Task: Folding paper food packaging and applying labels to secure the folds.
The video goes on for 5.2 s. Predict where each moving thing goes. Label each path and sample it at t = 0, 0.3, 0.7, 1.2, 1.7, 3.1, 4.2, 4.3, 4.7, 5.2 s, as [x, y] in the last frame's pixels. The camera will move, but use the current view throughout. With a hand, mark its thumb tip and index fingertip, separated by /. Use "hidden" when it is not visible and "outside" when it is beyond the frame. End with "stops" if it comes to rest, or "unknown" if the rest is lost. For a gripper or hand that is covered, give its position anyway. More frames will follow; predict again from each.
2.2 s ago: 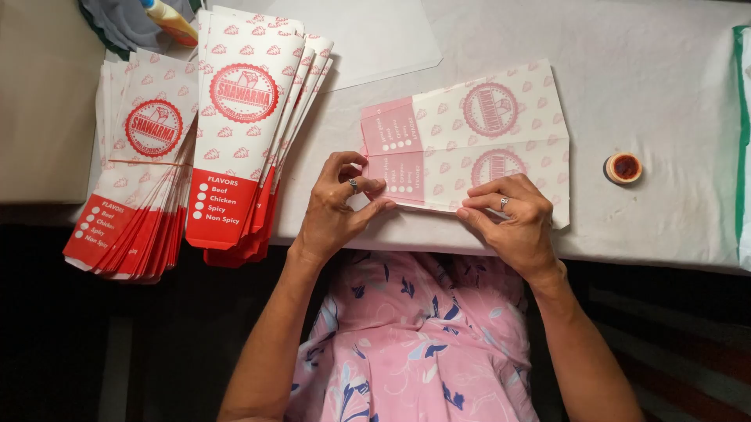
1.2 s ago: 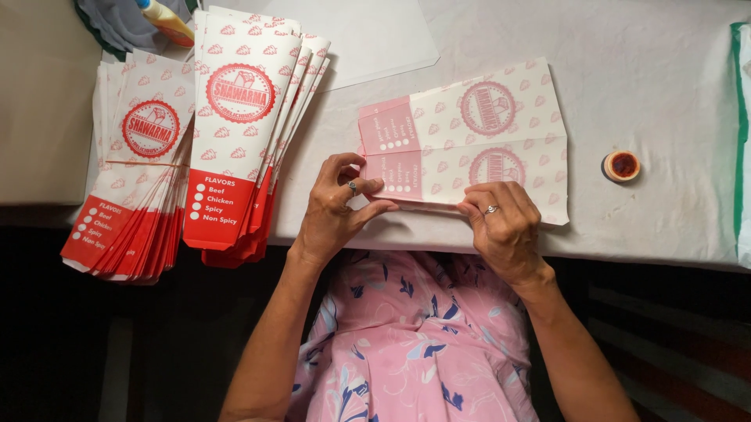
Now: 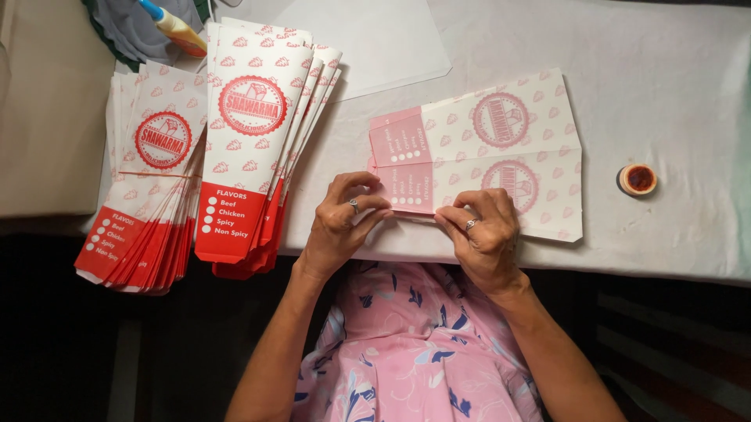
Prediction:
small round cap with dark red center: [637, 179] [637, 179] [637, 179] [637, 179] [637, 179] [637, 179] [637, 179] [637, 179] [637, 179] [578, 193]
left hand: [393, 209]/[388, 206] [392, 197]/[381, 203] [396, 195]/[381, 204] [396, 191]/[401, 199] [412, 229]/[418, 203] [439, 274]/[460, 208] [433, 267]/[454, 209] [431, 266]/[454, 209] [434, 264]/[455, 207] [402, 234]/[454, 207]
right hand: [437, 210]/[444, 214] [436, 207]/[441, 210] [440, 203]/[446, 204] [442, 206]/[447, 204] [477, 212]/[482, 218] [501, 217]/[514, 215] [538, 210]/[549, 218] [550, 210]/[559, 218] [577, 211]/[582, 215] [570, 189]/[575, 181]

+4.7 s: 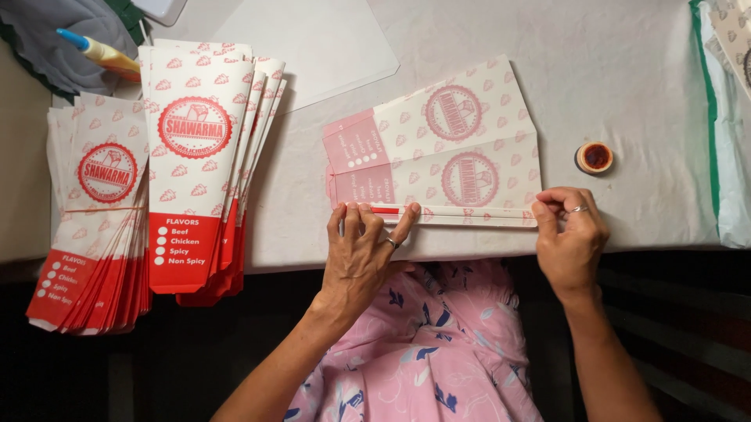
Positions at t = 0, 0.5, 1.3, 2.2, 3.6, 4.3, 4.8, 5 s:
small round cap with dark red center: [595, 157] [531, 182] hidden [401, 210] [346, 203] [307, 197] [299, 199] [299, 199]
left hand: [407, 266]/[417, 208] [370, 240]/[415, 208] [403, 262]/[411, 213] [412, 261]/[403, 201] [364, 205]/[348, 192] [319, 199]/[297, 179] [359, 209]/[355, 220] [348, 213]/[347, 223]
right hand: [538, 197]/[543, 201] [524, 179]/[528, 170] [468, 227]/[467, 215] [386, 214]/[392, 191] [445, 223]/[447, 212] [439, 228]/[446, 214] [443, 215]/[447, 209] [446, 213]/[448, 210]

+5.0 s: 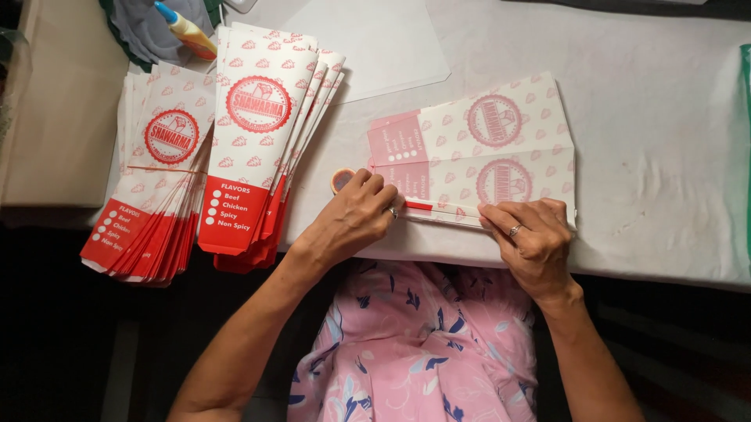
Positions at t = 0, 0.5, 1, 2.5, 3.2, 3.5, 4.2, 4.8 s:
red and white shawarma paper wrapper: [474, 157] [476, 158] [523, 90] [488, 168] [482, 172] [481, 173] stops
left hand: [386, 204]/[384, 213] [430, 222]/[445, 208] [453, 242]/[445, 215] [464, 230]/[454, 191] [418, 183]/[424, 178] [414, 179]/[412, 182] [412, 175]/[411, 180] [427, 188]/[423, 192]
right hand: [481, 215]/[484, 212] [478, 211]/[482, 210] [577, 163]/[560, 185] [471, 176]/[475, 183] [460, 189]/[465, 192] [469, 197]/[469, 197] [521, 219]/[523, 221] [524, 218]/[523, 216]

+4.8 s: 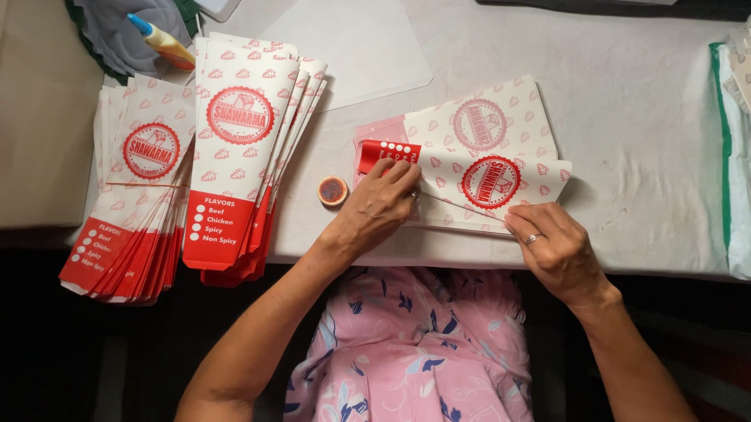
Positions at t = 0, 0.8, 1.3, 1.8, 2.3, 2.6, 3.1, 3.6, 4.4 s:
left hand: [414, 192]/[410, 196] [474, 262]/[470, 188] [484, 235]/[460, 179] [462, 277]/[469, 198] [461, 275]/[460, 206] [463, 273]/[470, 190] [461, 273]/[455, 214] [463, 272]/[465, 196] [467, 270]/[471, 190]
right hand: [511, 219]/[509, 217] [488, 244]/[492, 219] [331, 210]/[328, 195] [425, 177]/[422, 165] [400, 159]/[394, 148] [546, 173]/[547, 155] [385, 161]/[381, 148] [423, 167]/[421, 153] [511, 234]/[508, 216]

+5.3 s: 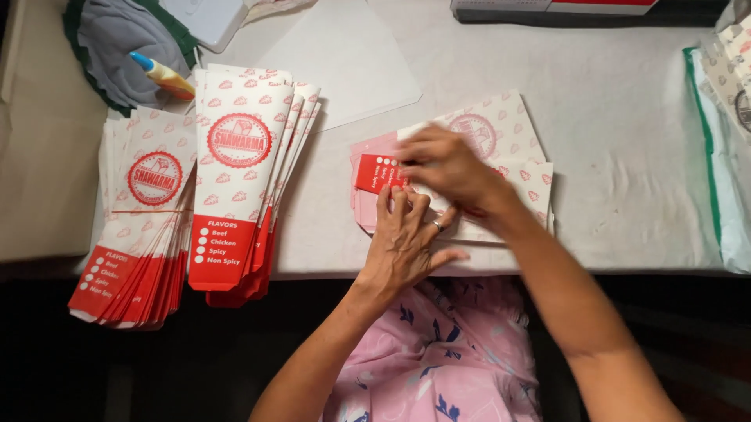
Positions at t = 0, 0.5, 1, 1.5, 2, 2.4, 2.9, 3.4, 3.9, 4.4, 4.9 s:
red and white shawarma paper wrapper: [464, 191] [458, 190] [391, 144] [230, 167] [229, 167] [236, 166] [234, 173] stops
red and white shawarma paper wrapper: [472, 143] [472, 143] [472, 143] [472, 143] [472, 143] [472, 143] [454, 172] stops
left hand: [467, 258]/[456, 210] [426, 201]/[470, 193] [322, 161]/[336, 175] [280, 221]/[197, 196] [263, 223]/[193, 189] [279, 229]/[207, 183] [418, 231]/[417, 222] [416, 230]/[415, 223] [417, 226]/[414, 225] [412, 219]/[412, 219] [413, 225]/[411, 223]
right hand: [399, 175]/[396, 160] [589, 186]/[602, 170] [589, 186]/[600, 170] [591, 183]/[599, 169] [592, 185]/[600, 169] [580, 193]/[605, 170] [478, 238]/[480, 232] [482, 234]/[482, 231] [481, 228]/[485, 229] [472, 234]/[480, 228] [470, 233]/[479, 227]

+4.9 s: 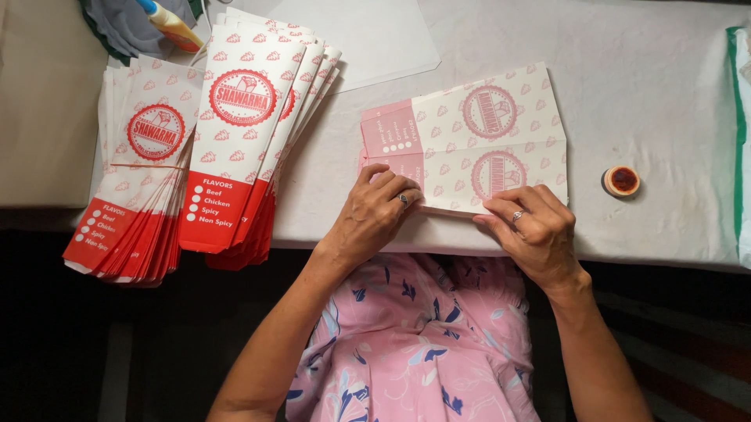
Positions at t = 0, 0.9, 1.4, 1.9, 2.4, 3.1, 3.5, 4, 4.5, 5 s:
left hand: [420, 199]/[418, 197] [422, 200]/[419, 197] [421, 198]/[420, 195] [420, 198]/[420, 196] [423, 193]/[419, 194] [383, 193]/[381, 195] [383, 194]/[378, 195] [386, 186]/[378, 190] [377, 181]/[366, 179] [394, 208]/[406, 190]
right hand: [479, 211]/[488, 205] [481, 207]/[486, 206] [478, 210]/[487, 206] [482, 202]/[487, 206] [456, 206]/[467, 203] [424, 200]/[429, 204] [422, 199]/[428, 203] [423, 194]/[428, 192] [428, 197]/[427, 190] [455, 199]/[461, 200]

